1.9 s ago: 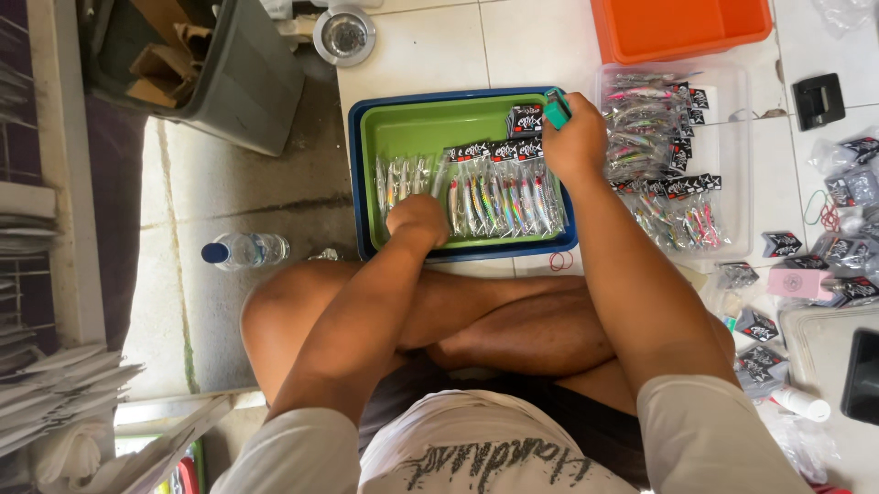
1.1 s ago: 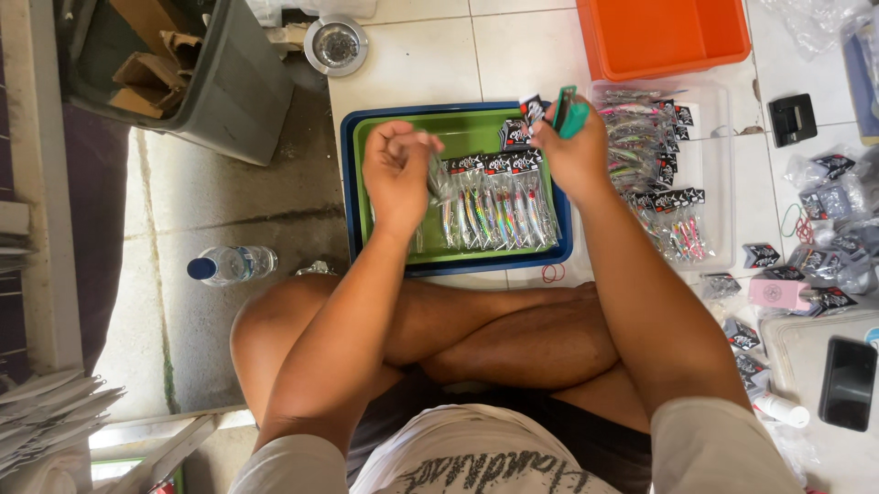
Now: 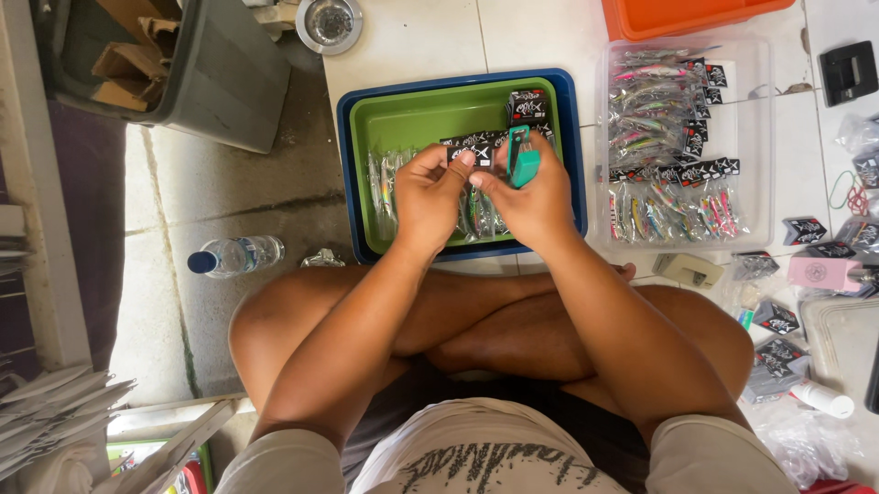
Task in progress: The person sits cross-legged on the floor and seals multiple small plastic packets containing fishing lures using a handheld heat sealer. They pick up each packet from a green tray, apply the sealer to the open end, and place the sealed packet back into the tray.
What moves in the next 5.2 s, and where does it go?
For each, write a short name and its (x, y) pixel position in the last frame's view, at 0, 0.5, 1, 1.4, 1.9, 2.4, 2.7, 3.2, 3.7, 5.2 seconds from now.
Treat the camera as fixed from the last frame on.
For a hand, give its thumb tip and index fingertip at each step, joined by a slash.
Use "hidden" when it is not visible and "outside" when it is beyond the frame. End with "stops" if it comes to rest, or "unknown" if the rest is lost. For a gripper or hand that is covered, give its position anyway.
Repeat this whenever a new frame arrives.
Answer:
green stapler-like sealer: (522, 156) (520, 159) (519, 159) (522, 158) (549, 144) (510, 177) (501, 189) (498, 192) (492, 196) (555, 126)
clear fishing lure packet: (471, 203) (468, 201) (472, 201) (473, 202) (484, 196) (474, 199) (476, 202) (476, 212) (482, 219) (441, 200)
black printed header card: (470, 155) (465, 149) (469, 147) (468, 149) (484, 145) (477, 165) (482, 176) (485, 182) (482, 188) (439, 146)
left hand: (469, 154)/(472, 158) (470, 146)/(472, 152) (470, 144)/(472, 158) (465, 145)/(465, 167) (471, 156)/(476, 156) (463, 166)/(465, 169) (468, 178)/(467, 182) (463, 181)/(461, 195) (466, 207)/(467, 201) (403, 174)/(405, 172)
right hand: (475, 172)/(504, 159) (472, 169)/(501, 161) (474, 169)/(503, 163) (475, 167)/(502, 161) (499, 150)/(522, 149) (501, 195)/(502, 156) (491, 207)/(489, 174) (488, 210)/(490, 179) (487, 211)/(487, 184) (555, 132)/(559, 124)

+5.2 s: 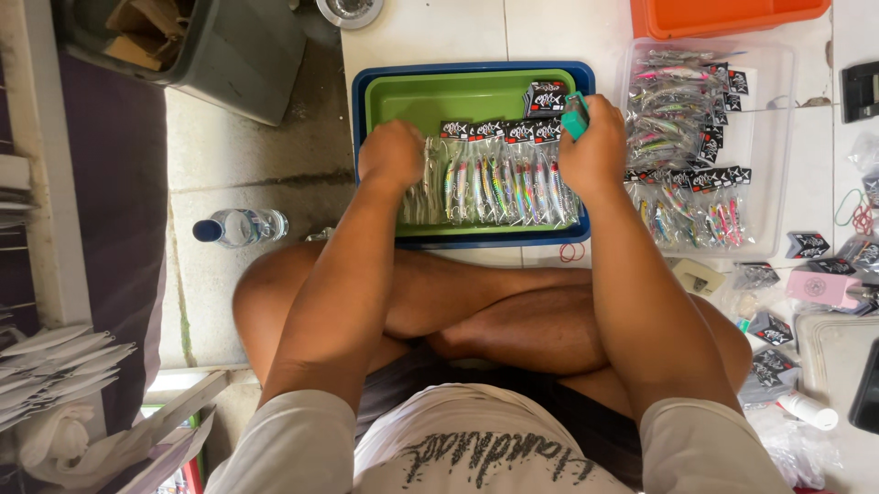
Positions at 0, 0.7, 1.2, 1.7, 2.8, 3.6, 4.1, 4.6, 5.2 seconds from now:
green stapler-like sealer: (574, 118) (566, 115) (552, 98) (548, 104) (596, 136) (551, 145) stops
clear fishing lure packet: (431, 181) (425, 151) (427, 149) (418, 172) (503, 163) (489, 188) stops
black printed header card: (547, 97) (547, 97) (540, 98) (523, 107) (535, 131) (494, 130) stops
left hand: (415, 156)/(417, 153) (431, 184)/(430, 171) (435, 185)/(424, 182) (403, 141)/(408, 142) (502, 148)/(506, 129) (481, 131)/(490, 138) (485, 131)/(491, 139) stops
right hand: (574, 125)/(579, 116) (562, 124)/(568, 109) (552, 113)/(560, 97) (528, 126)/(534, 108) (545, 138)/(568, 136) (504, 155)/(531, 149) stops

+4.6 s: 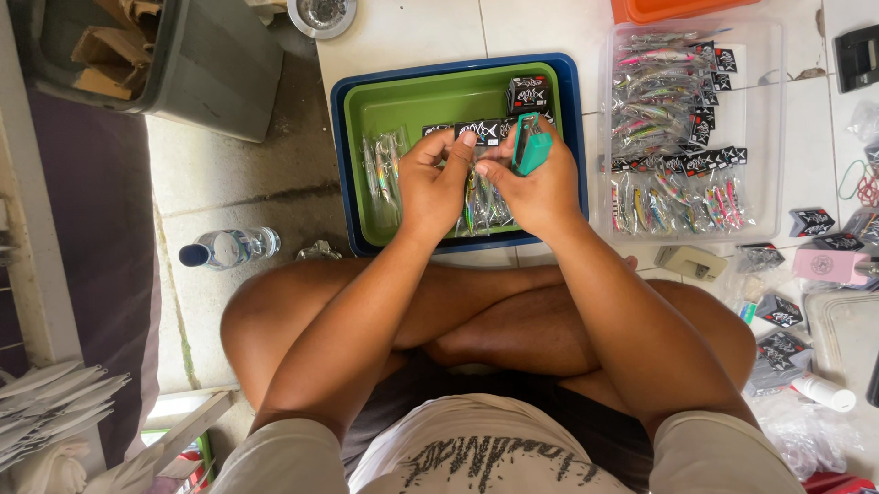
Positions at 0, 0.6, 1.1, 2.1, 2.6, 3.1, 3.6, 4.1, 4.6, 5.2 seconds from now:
green stapler-like sealer: (530, 144) (531, 144) (550, 136) (505, 185) (495, 188) (520, 147) (550, 123) (568, 114) (584, 113) (546, 97)
clear fishing lure packet: (474, 192) (475, 193) (482, 192) (477, 203) (480, 210) (425, 186) (434, 189) stops
black printed header card: (477, 133) (476, 134) (488, 138) (487, 175) (481, 180) (435, 141) stops
clear fishing lure packet: (396, 159) (396, 159) (396, 159) (396, 159) (396, 159) (396, 159) (396, 159) (396, 159) (403, 161) (392, 179)
left hand: (464, 133)/(470, 137) (467, 134)/(473, 143) (480, 140)/(482, 150) (470, 176)/(469, 183) (479, 214)/(472, 186) (440, 158)/(438, 147) (437, 154)/(429, 126) (401, 213)/(409, 167) (418, 200)/(425, 171) (393, 138)/(400, 134)
right hand: (483, 160)/(512, 146) (483, 160)/(513, 144) (499, 146)/(521, 140) (492, 211)/(494, 173) (492, 206)/(489, 180) (499, 171)/(512, 118) (532, 134)/(552, 102) (555, 125)/(569, 109) (569, 118)/(582, 112) (545, 105)/(548, 91)

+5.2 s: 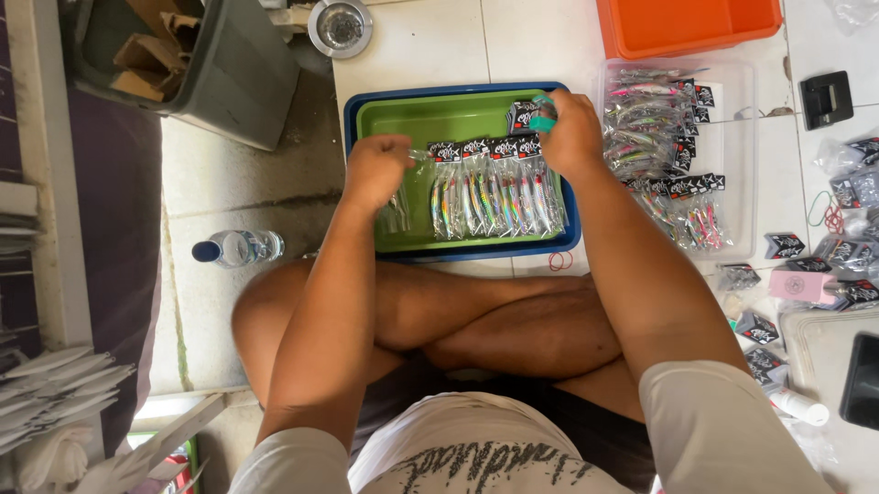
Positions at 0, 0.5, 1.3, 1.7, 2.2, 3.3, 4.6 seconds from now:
green stapler-like sealer: (544, 117) (566, 88) (531, 149) (521, 156) (523, 154) (548, 144) (544, 140)
clear fishing lure packet: (405, 178) (427, 146) (486, 196) (467, 195) (471, 191) (487, 193) (479, 190)
black printed header card: (526, 115) (537, 90) (492, 155) (471, 144) (471, 140) (491, 143) (486, 140)
left hand: (402, 146)/(408, 143) (436, 135)/(428, 119) (496, 169)/(494, 153) (460, 145)/(464, 143) (462, 142)/(466, 139) (494, 164)/(486, 151) (478, 148)/(477, 144)
right hand: (542, 125)/(545, 112) (540, 102)/(554, 94) (504, 167)/(519, 156) (480, 171)/(504, 162) (481, 171)/(505, 160) (503, 146)/(529, 146) (498, 149)/(526, 143)

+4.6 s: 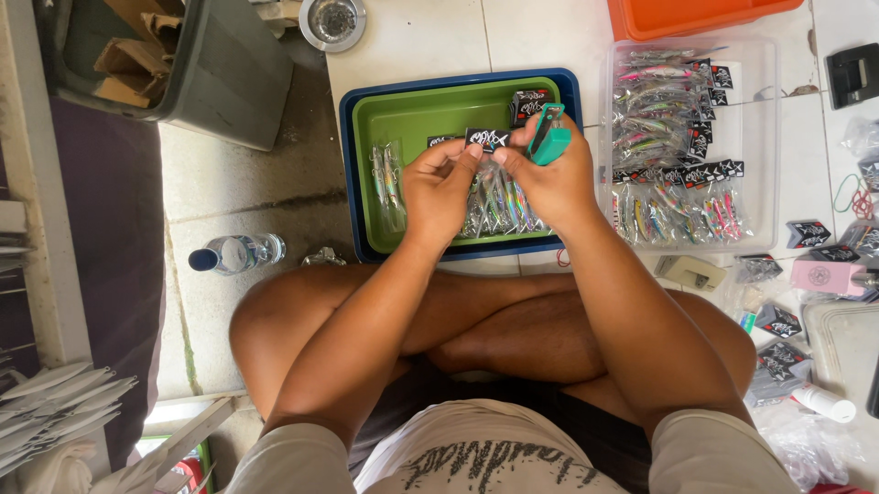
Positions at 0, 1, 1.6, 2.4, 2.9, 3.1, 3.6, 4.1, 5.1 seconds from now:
green stapler-like sealer: (549, 136) (515, 184) (506, 190) (503, 172) (600, 99) (582, 113) (538, 104) (586, 81) (572, 157)
clear fishing lure packet: (482, 192) (476, 200) (475, 210) (451, 190) (418, 194) stops
black printed header card: (488, 139) (486, 167) (485, 179) (462, 152) (416, 140) stops
clear fishing lure packet: (391, 180) (391, 180) (391, 180) hidden hidden hidden (397, 201) (392, 204) (500, 221)
black printed header card: (530, 104) (530, 104) (530, 104) (530, 104) (530, 104) (530, 104) (529, 106) (552, 82) (509, 162)
left hand: (480, 148)/(479, 143) (473, 170)/(477, 178) (468, 188)/(477, 193) (452, 157)/(456, 150) (412, 148)/(399, 160) (401, 162)/(398, 167) (372, 190)/(390, 181) (384, 167)/(395, 179) (501, 192)/(513, 191)
right hand: (501, 148)/(530, 140) (507, 204)/(503, 168) (495, 210)/(494, 180) (486, 192)/(489, 149) (594, 102)/(604, 88) (557, 120)/(573, 112) (566, 116)/(544, 82) (558, 89)/(573, 91) (525, 165)/(546, 158)

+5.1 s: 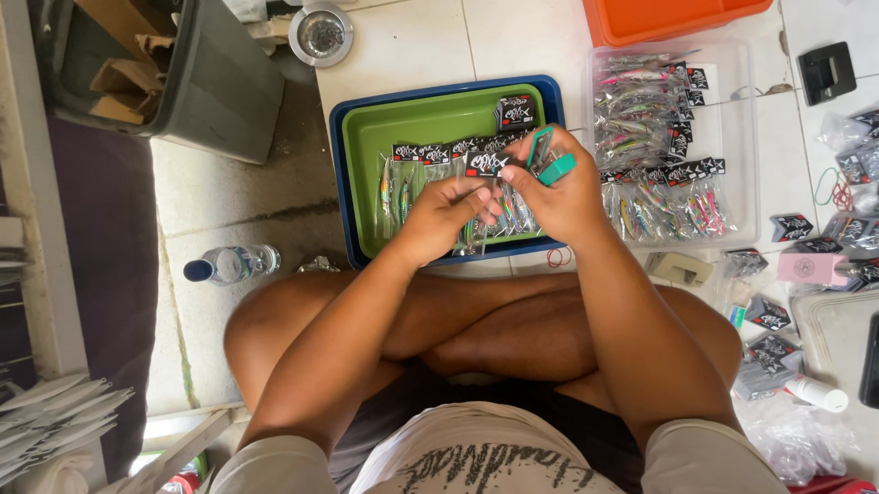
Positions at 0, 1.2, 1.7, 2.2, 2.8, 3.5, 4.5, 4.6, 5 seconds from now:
green stapler-like sealer: (549, 156) (521, 161) (521, 160) (536, 154) (505, 191) (494, 198) (531, 139) stops
clear fishing lure packet: (477, 217) (468, 205) (470, 204) (476, 203) (471, 210) (471, 217) (383, 171) (396, 184) (403, 199)
black printed header card: (489, 163) (467, 153) (469, 152) (481, 154) (479, 182) (481, 190) (369, 114) (388, 131) (400, 154)
left hand: (486, 193)/(497, 193) (462, 165)/(461, 163) (465, 165)/(462, 161) (470, 169)/(467, 165) (460, 186)/(470, 185) (463, 191)/(466, 196) (380, 123)/(379, 119) (394, 139)/(397, 136) (385, 171)/(381, 147)
right hand: (506, 166)/(525, 158) (475, 178)/(499, 170) (476, 177)/(501, 169) (487, 160)/(510, 160) (496, 208)/(490, 176) (488, 213)/(481, 187) (519, 144)/(530, 113) stops

